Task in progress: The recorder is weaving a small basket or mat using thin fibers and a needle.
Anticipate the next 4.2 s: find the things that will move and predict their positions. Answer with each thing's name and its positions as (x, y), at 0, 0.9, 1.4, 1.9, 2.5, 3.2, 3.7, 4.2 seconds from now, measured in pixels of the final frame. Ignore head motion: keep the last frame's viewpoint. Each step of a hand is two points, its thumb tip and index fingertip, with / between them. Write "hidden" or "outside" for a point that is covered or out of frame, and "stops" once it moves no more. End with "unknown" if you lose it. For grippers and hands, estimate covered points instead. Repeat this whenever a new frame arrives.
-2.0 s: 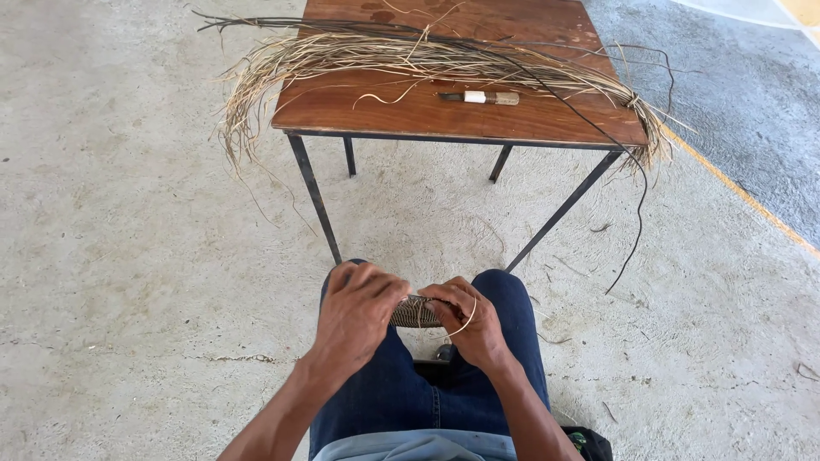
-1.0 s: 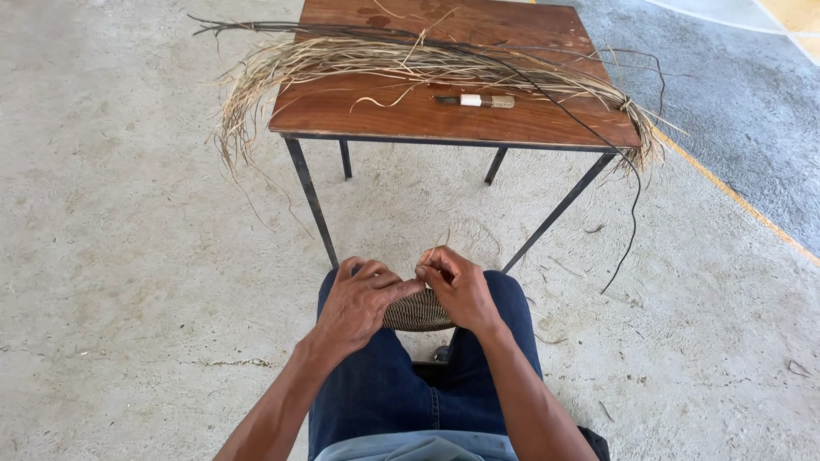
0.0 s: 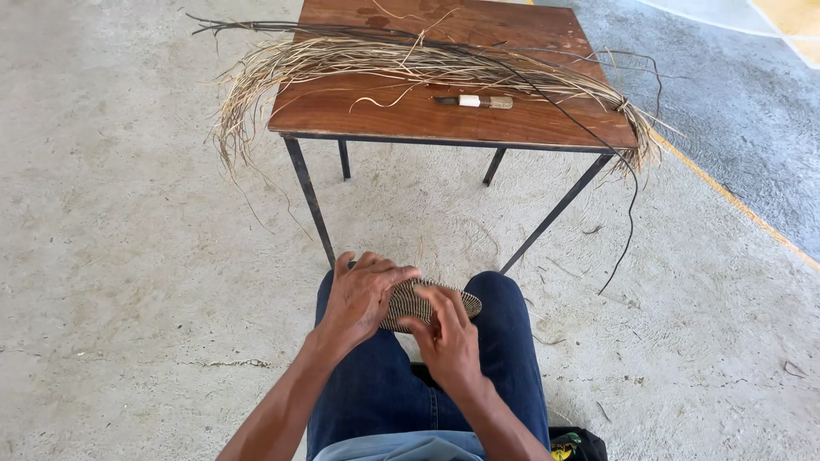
pale weaving fiber: hidden hidden (428, 304) (454, 301) (446, 299) (465, 299) (454, 309) (454, 314)
left hand: (393, 283)/(416, 272) (396, 279)/(414, 267) (399, 291)/(405, 286) (391, 299)/(403, 286) (394, 301)/(403, 291) stops
right hand: (406, 317)/(414, 301) (489, 339)/(493, 337) (437, 280)/(435, 263) (432, 276)/(431, 269) (419, 287)/(417, 280) (424, 291)/(422, 280) (424, 289)/(422, 282) (423, 290)/(420, 287)

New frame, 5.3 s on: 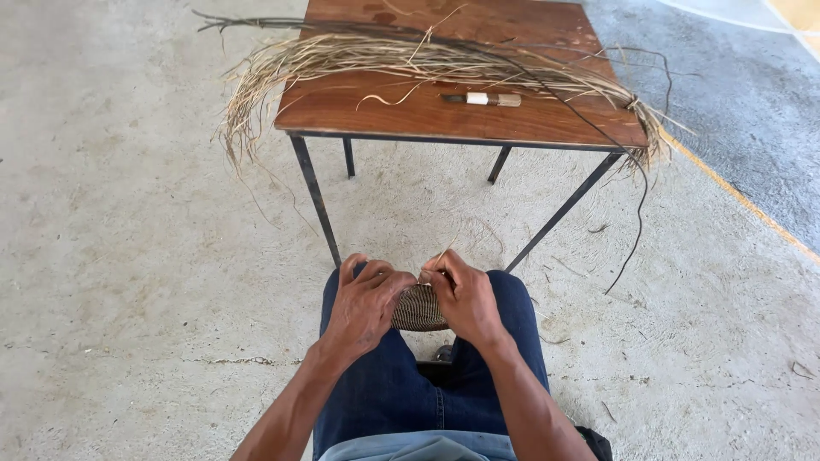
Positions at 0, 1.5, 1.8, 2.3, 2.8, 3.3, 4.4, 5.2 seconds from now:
pale weaving fiber: (442, 256) (471, 307) (431, 296) (458, 285) (454, 289) (445, 291) (414, 249) (425, 282)
right hand: (431, 266)/(430, 265) (504, 288)/(504, 284) (437, 269)/(432, 258) (428, 271)/(427, 268) (425, 276)/(423, 273) (420, 279)/(415, 284) (428, 261)/(426, 254) (437, 304)/(422, 300)

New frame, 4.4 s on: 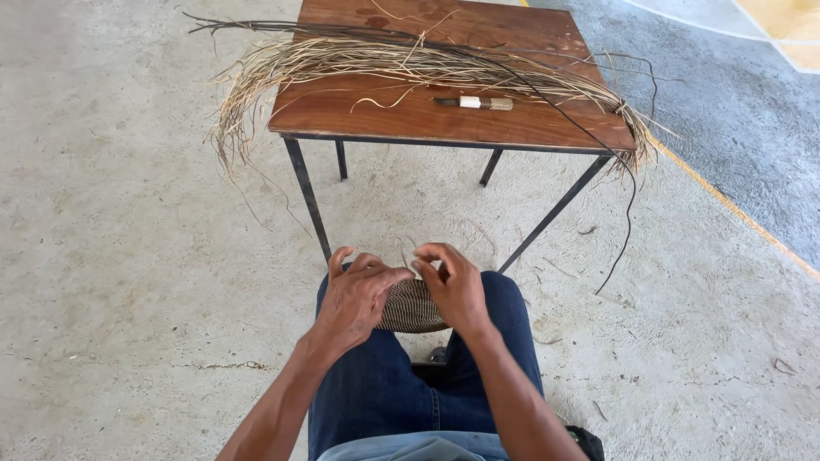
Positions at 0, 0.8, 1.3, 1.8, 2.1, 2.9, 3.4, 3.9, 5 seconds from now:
pale weaving fiber: (409, 254) (421, 286) (430, 314) (446, 291) (443, 293) (437, 292) (447, 291) (443, 288) (420, 276)
right hand: (423, 265)/(421, 258) (434, 308)/(419, 303) (450, 283)/(447, 268) (420, 278)/(419, 270) (418, 284)/(417, 276) (417, 285)/(414, 276) (420, 280)/(420, 271) (418, 286)/(417, 273) (412, 301)/(416, 291)

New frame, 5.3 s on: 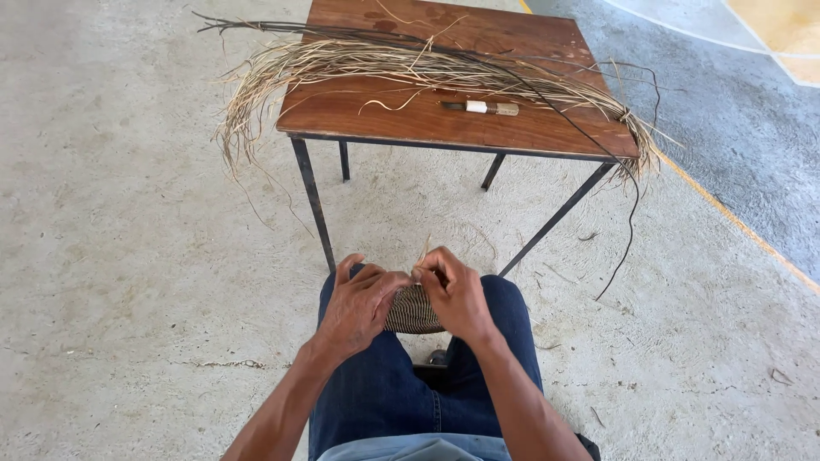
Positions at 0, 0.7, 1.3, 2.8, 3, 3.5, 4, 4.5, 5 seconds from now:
oval woven mat: (409, 310) (399, 302) (417, 294) (452, 299) (456, 272) (447, 301) (399, 265) (410, 314) (407, 323)
pale weaving fiber: (425, 254) hidden hidden (550, 229) (430, 260) (353, 213) (291, 200) (316, 227) (314, 232)
blue-handled awl: hidden hidden hidden hidden hidden (481, 382) (461, 400) (459, 247) (457, 91)
left hand: (395, 290)/(406, 281) (392, 275)/(407, 263) (396, 279)/(409, 268) (429, 245)/(417, 222) (460, 304)/(442, 268) (408, 269)/(413, 287) (348, 243)/(357, 253) (363, 283)/(374, 292) (363, 292)/(373, 292)
right hand: (419, 270)/(420, 272) (403, 292)/(405, 286) (400, 315)/(398, 309) (483, 279)/(484, 285) (464, 286)/(474, 274) (470, 319)/(461, 297) (454, 416)/(448, 395) (490, 106)/(478, 94) (475, 92)/(468, 82)

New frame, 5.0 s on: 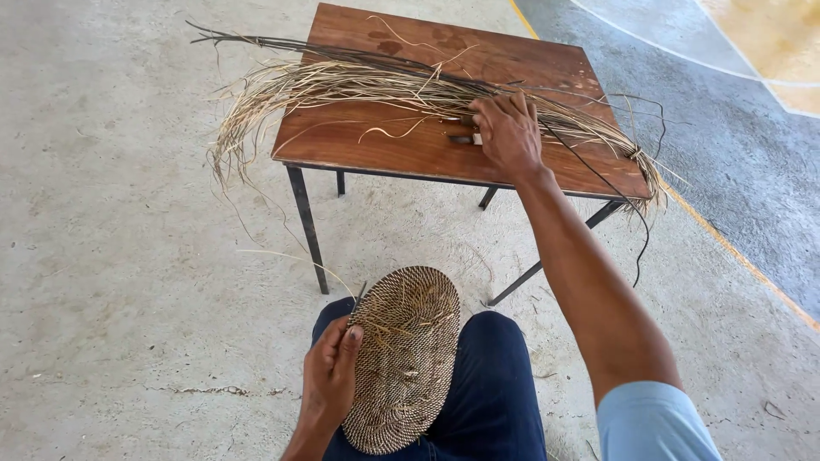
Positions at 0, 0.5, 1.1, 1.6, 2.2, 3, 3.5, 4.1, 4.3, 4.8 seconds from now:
oval woven mat: (400, 360) (416, 337) (469, 348) (456, 353) (459, 354) (461, 359) stops
pale weaving fiber: (305, 260) (345, 230) (461, 275) (467, 282) (471, 282) (470, 290) stops
blue-handled awl: (461, 122) (491, 115) stops
small knife with white-taped handle: (478, 140) (495, 136) (566, 358) (523, 379) (531, 379) (528, 392) (538, 388) (548, 386) (558, 389) (635, 370)
left hand: (355, 327)/(365, 324) (393, 313)/(397, 310) (492, 363)/(496, 329) (496, 380)/(499, 339) (497, 385)/(500, 347) (494, 392)/(497, 354) (494, 392)/(497, 357) (495, 395)/(499, 360) (497, 396)/(501, 360) (487, 393)/(493, 357)
right hand: (477, 119)/(470, 108) (497, 149)/(493, 138) (558, 363)/(551, 341) (505, 381)/(535, 335) (512, 385)/(535, 339) (508, 394)/(535, 354) (517, 394)/(534, 353) (527, 395)/(532, 357) (531, 397)/(533, 358) (614, 370)/(625, 337)

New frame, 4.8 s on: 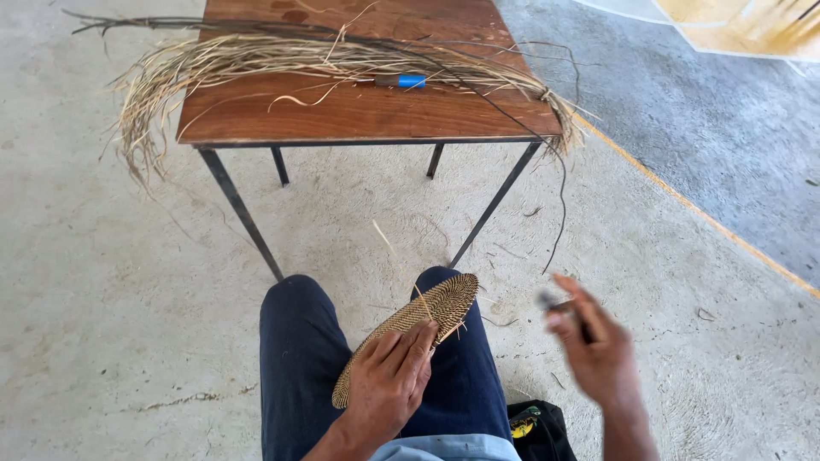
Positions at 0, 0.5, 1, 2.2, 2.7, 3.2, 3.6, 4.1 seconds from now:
oval woven mat: (405, 330) (406, 332) (407, 331) (385, 349) (393, 370) (412, 372) (421, 360) (420, 361)
small knife with white-taped handle: (561, 311) (480, 342) (487, 339) (573, 314) (522, 208) (478, 43) (461, 68) (503, 72)
single dark fiber strand: hidden hidden hidden hidden hidden (453, 56) (480, 61) (493, 63)
left hand: (431, 358)/(431, 322) (439, 362)/(440, 327) (440, 363)/(441, 327) (353, 295)/(355, 298) (385, 313)/(383, 314) (394, 327)/(393, 330) stops
right hand: (550, 316)/(558, 284) (465, 357)/(473, 324) (473, 354)/(473, 323) (552, 305)/(552, 297) (500, 202)/(495, 201) (475, 50)/(468, 51) (439, 80)/(448, 79) (484, 81)/(493, 82)

